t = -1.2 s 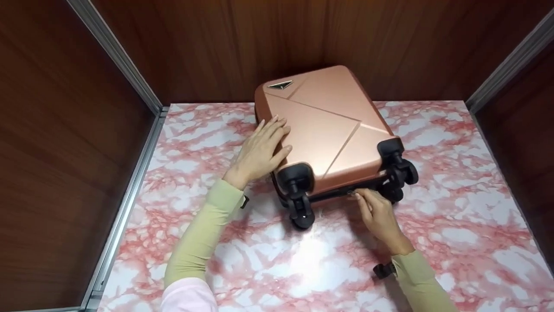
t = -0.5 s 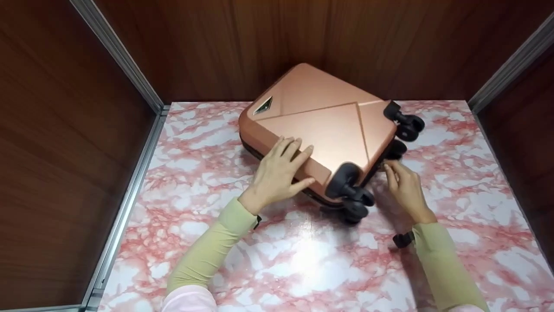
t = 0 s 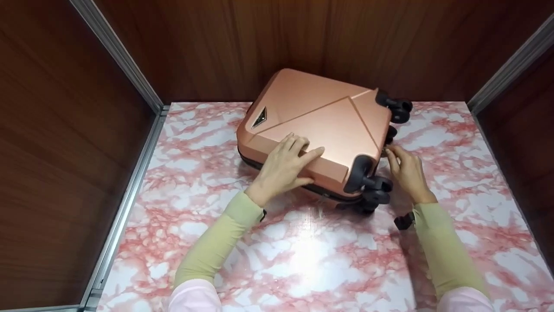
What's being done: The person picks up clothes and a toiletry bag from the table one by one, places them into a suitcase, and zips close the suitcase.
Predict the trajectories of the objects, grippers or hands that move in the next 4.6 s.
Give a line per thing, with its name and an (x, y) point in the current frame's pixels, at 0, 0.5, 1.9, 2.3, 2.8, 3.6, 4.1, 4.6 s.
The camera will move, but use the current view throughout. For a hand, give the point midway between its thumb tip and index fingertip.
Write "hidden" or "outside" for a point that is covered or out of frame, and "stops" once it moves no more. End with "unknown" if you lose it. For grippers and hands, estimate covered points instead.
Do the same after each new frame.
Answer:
rose gold hard-shell suitcase: (316, 133) (316, 132) (316, 129) (316, 129) (316, 129) (320, 124) (322, 119) (323, 117)
left hand: (324, 163) (322, 156) (327, 152) (328, 152) (327, 152) (337, 145) (341, 138) (345, 135)
right hand: (390, 147) (390, 152) (388, 189) (378, 199) (373, 201) (359, 191) (365, 181) (368, 176)

